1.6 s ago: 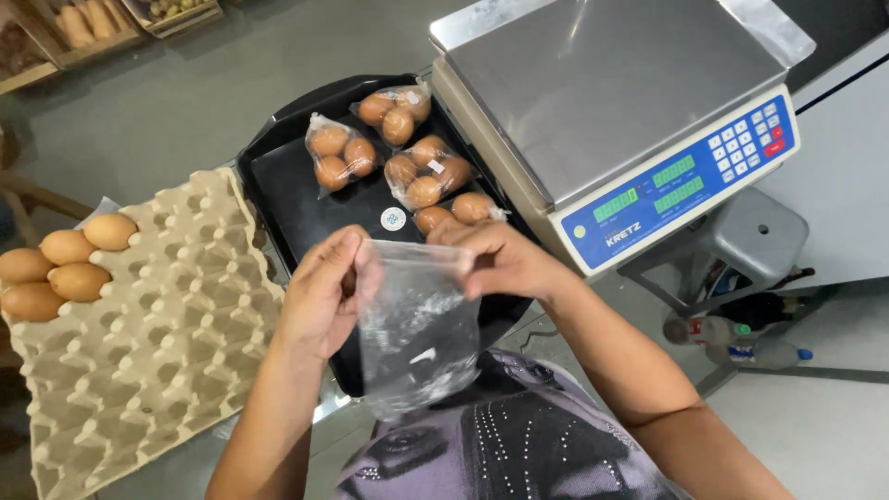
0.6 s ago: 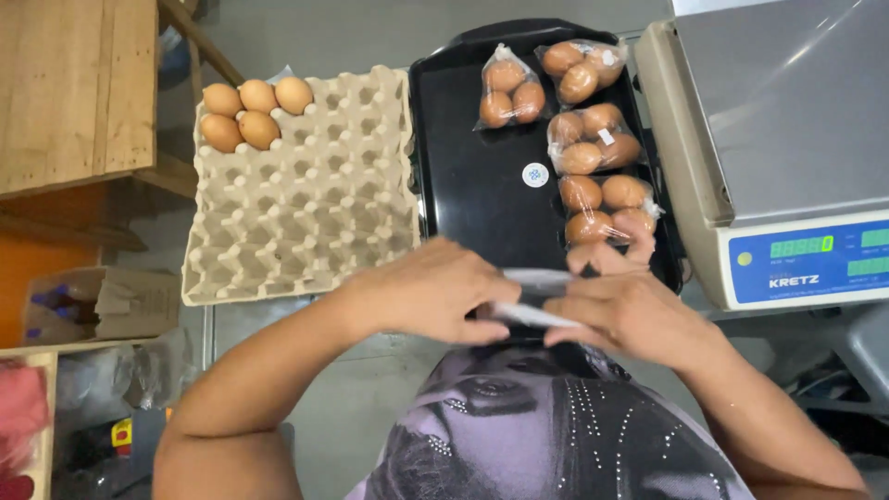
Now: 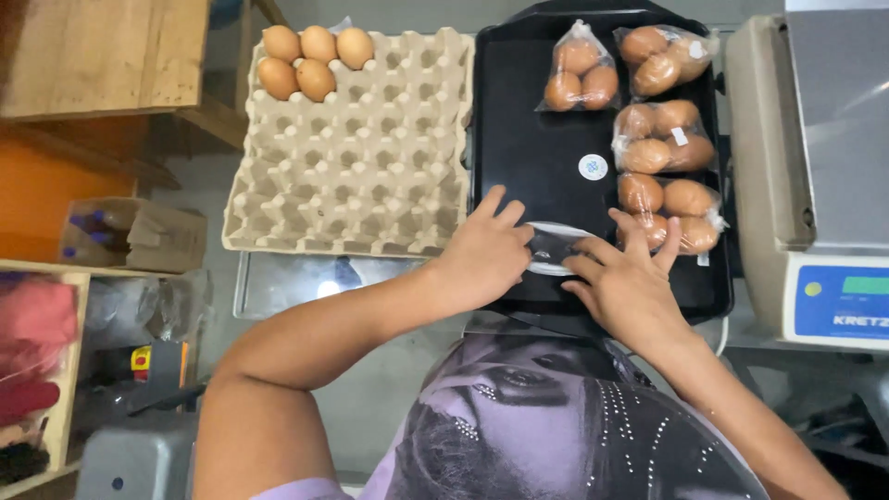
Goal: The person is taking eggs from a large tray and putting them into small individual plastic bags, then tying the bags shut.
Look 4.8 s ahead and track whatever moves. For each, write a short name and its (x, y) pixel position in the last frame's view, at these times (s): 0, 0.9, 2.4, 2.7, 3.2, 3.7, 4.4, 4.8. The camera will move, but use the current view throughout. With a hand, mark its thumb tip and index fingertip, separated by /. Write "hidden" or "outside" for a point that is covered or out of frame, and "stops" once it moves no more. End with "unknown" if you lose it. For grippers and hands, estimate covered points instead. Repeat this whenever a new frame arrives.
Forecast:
clear plastic bag: (556, 249) (549, 235) (554, 242) (553, 244) (562, 254) (553, 252) (584, 246) (583, 260)
brown egg: (354, 47) (387, 32) (572, 251) (571, 256) (575, 258) (574, 256) (582, 253) (589, 270)
brown egg: (315, 79) hidden (324, 81) (448, 140) (544, 243) (541, 248) (556, 240) (553, 279)
left hand: (522, 282)/(520, 258) (392, 51)/(384, 23) (312, 98)/(307, 59) (446, 179)/(449, 113) (526, 264)/(552, 226) (507, 230)/(541, 185) (540, 246)/(534, 234) (564, 261)/(560, 255)
right hand: (569, 285)/(576, 267) (577, 263)/(575, 254) (560, 274)/(570, 241) (559, 277)/(564, 243) (559, 279)/(569, 240) (564, 277)/(571, 241) (613, 256)/(621, 250) (606, 245)/(639, 259)

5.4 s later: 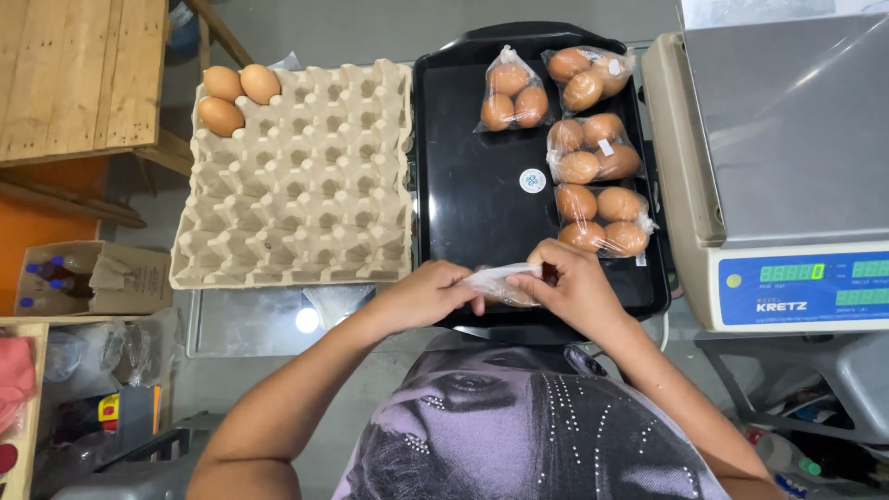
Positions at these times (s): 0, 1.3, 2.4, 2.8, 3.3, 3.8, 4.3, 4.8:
clear plastic bag: (506, 285) (509, 272) (505, 275) (503, 265) (504, 261) (507, 256) (522, 270) (514, 277)
brown egg: (518, 293) hidden hidden (496, 242) (504, 240) (513, 237) hidden hidden
brown egg: hidden (507, 286) (500, 287) (505, 282) (506, 280) (502, 275) (528, 284) (516, 287)
left hand: (479, 290)/(480, 314) (509, 259)/(502, 254) (513, 267)/(513, 263) (496, 247)/(509, 242) (495, 271)/(496, 254) (493, 250)/(494, 256) (521, 237)/(524, 233) (514, 264)/(515, 261)
right hand: (510, 278)/(534, 276) (512, 247)/(511, 246) (511, 255)/(515, 256) (509, 256)/(515, 244) (531, 232)/(530, 234) (535, 244)/(534, 244) (526, 238)/(521, 243) (520, 247)/(518, 251)

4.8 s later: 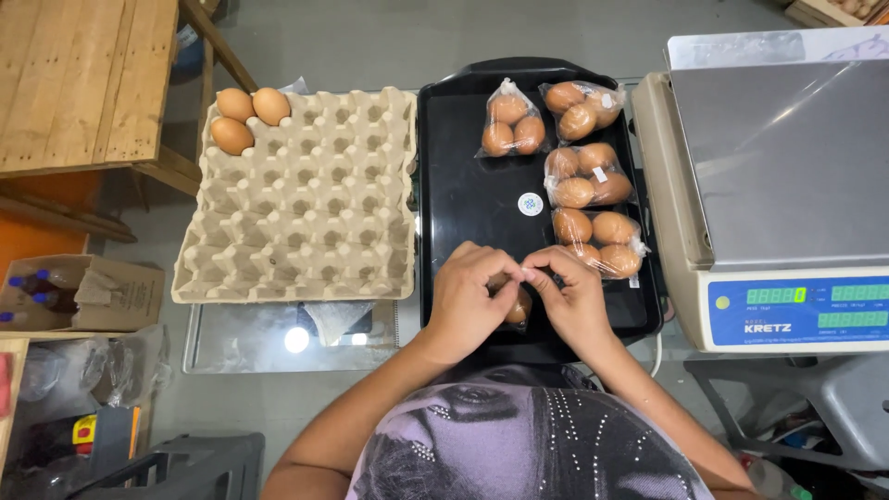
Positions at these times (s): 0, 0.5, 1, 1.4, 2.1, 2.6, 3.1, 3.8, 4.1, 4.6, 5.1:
clear plastic bag: (515, 296) (502, 276) (495, 287) (505, 293) (512, 286) (514, 251) (528, 191) (514, 187) stops
clear plastic bag: hidden hidden hidden hidden hidden hidden hidden (333, 320) (361, 327) (519, 255) (468, 254)
brown egg: hidden hidden (494, 265) hidden hidden hidden (533, 197) stops
brown egg: (517, 306) (504, 306) (491, 307) (508, 306) (515, 296) (515, 258) (508, 229) (498, 190) stops
left hand: (514, 283)/(516, 281) (498, 272)/(509, 271) (489, 281)/(492, 280) (501, 280)/(503, 276) (515, 282)/(504, 286) (509, 215)/(500, 223) (530, 150)/(527, 147) (330, 327)/(326, 331) (368, 355)/(367, 365) (533, 303)/(501, 222) (483, 216)/(482, 221)
right hand: (521, 267)/(519, 271) (511, 274)/(510, 254) (503, 280)/(523, 269) (505, 287)/(508, 277) (524, 271)/(526, 270) (538, 253)/(541, 242) (514, 279)/(514, 268) (496, 290)/(492, 283) (493, 300)/(492, 288) (536, 257)/(555, 198) (507, 243)/(523, 238)

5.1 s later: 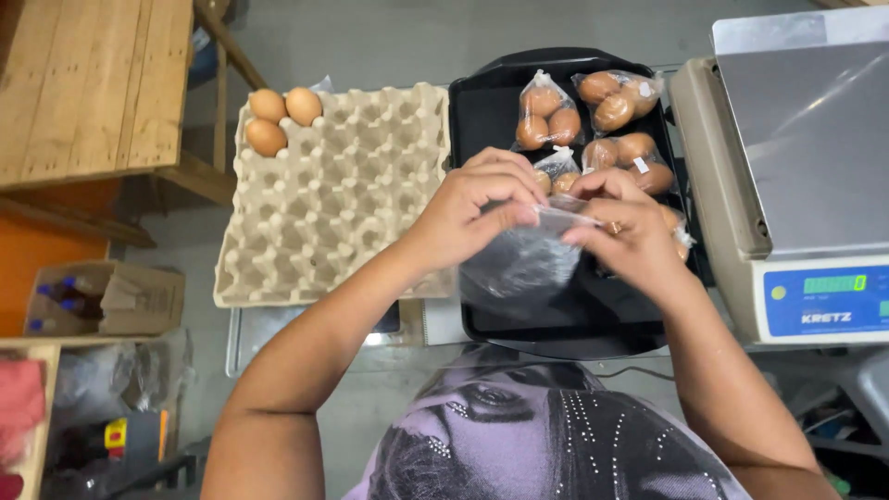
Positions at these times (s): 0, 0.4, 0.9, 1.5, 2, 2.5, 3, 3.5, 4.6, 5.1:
clear plastic bag: (521, 253) (532, 274) (555, 302) (548, 266) (514, 264) (519, 252) (548, 258) (540, 263) (522, 266) (527, 270)
brown egg: (303, 106) (303, 106) (303, 106) (303, 106) (303, 106) (313, 96) (532, 244) (536, 257) (538, 269) (535, 271)
brown egg: (267, 106) (267, 106) (267, 106) (267, 106) (267, 106) (267, 106) (267, 106) (267, 106) (487, 220) (509, 262)
left hand: (542, 214)/(539, 219) (511, 199)/(509, 217) (540, 285)/(530, 293) (504, 296)/(508, 270) (381, 166)/(418, 147) (307, 105)/(311, 82) (536, 268)/(522, 236) (533, 274)/(520, 239) (495, 239)/(498, 197) (509, 280)/(515, 235)
right hand: (558, 241)/(573, 234) (604, 192)/(586, 230) (629, 260)/(580, 272) (573, 301)/(581, 296) (550, 288)/(547, 278) (546, 283)/(540, 262) (543, 276)/(567, 221) (519, 296)/(549, 227) (529, 286)/(550, 219) (528, 288)/(536, 225)

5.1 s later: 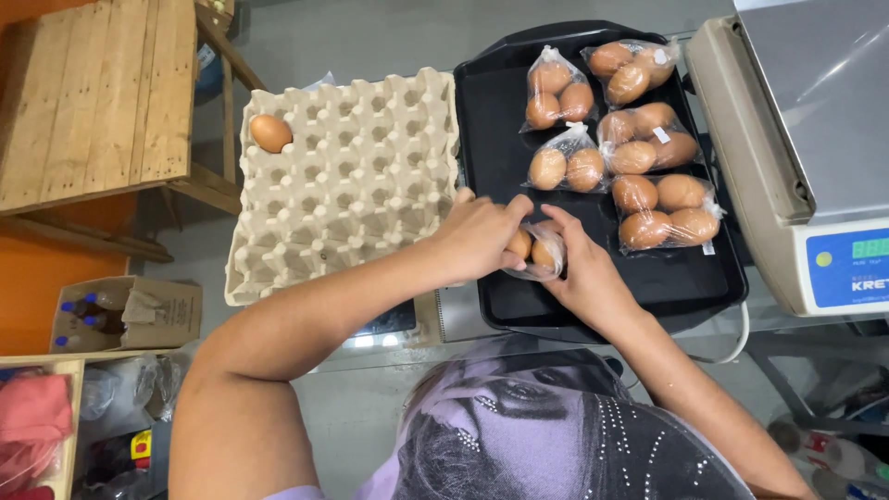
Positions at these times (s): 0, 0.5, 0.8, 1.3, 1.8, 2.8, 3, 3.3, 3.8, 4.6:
clear plastic bag: (538, 253) (537, 246) (539, 249) (535, 243) (532, 240) (552, 238) (557, 235) (550, 233) (547, 240) (561, 243)
brown egg: (546, 253) (551, 250) (550, 253) (555, 249) (551, 246) (563, 253) (565, 250) (561, 253) (559, 267) (569, 270)
brown egg: (518, 246) (519, 239) (521, 244) (518, 240) (517, 235) (519, 245) (520, 247) (521, 252) (513, 268) (520, 272)
brown egg: (271, 133) (271, 133) (271, 133) (279, 128) (297, 99) (543, 227) (551, 221) (545, 226) (536, 255) (547, 259)
left hand: (520, 265)/(523, 218) (498, 256)/(513, 205) (503, 242)/(539, 194) (276, 128)/(264, 127) (315, 111)/(292, 84) (536, 249)/(531, 223) (536, 261)/(533, 226) (541, 225)/(537, 220) (537, 225)/(543, 227) (546, 235)/(544, 231)
right hand: (539, 272)/(544, 205) (542, 271)/(553, 205) (531, 272)/(547, 204) (540, 274)/(555, 205) (531, 275)/(552, 207) (578, 199)/(570, 198) (579, 191)/(575, 188) (598, 194)/(596, 179) (587, 237)/(590, 234) (608, 223)/(609, 222)

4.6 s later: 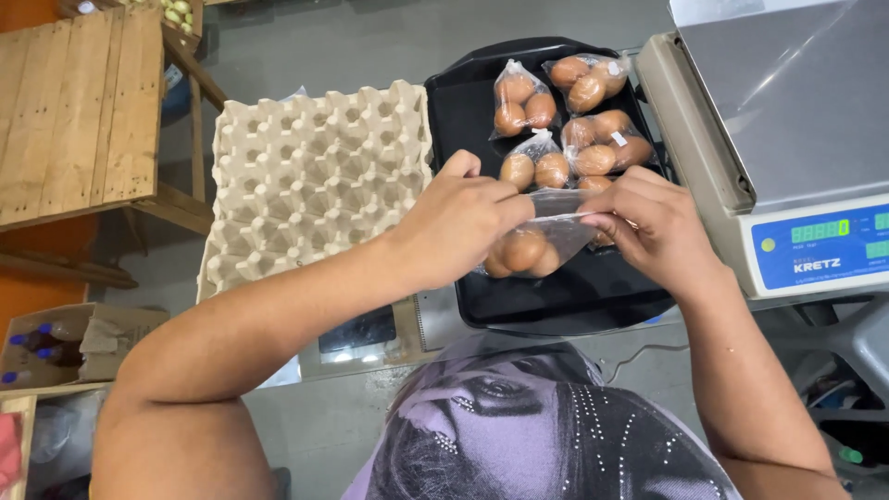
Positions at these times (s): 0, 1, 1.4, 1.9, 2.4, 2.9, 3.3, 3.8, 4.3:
clear plastic bag: (535, 235) (514, 245) (516, 231) (535, 253) (547, 254) (556, 256) (542, 255) stops
left hand: (521, 228)/(519, 224) (513, 264)/(530, 273) (541, 258)/(558, 234) (560, 267)/(551, 256) (537, 242)/(524, 235) (554, 230)/(546, 228) (544, 233)/(548, 237) (540, 232)/(549, 234) (538, 260)/(542, 246)
right hand: (577, 213)/(577, 213) (533, 265)/(552, 264) (569, 257)/(551, 262) (527, 233)/(532, 232) (546, 219)/(545, 223) (554, 231)/(553, 224) (548, 239)/(553, 207) (558, 223)/(552, 218) (561, 214)/(573, 219)

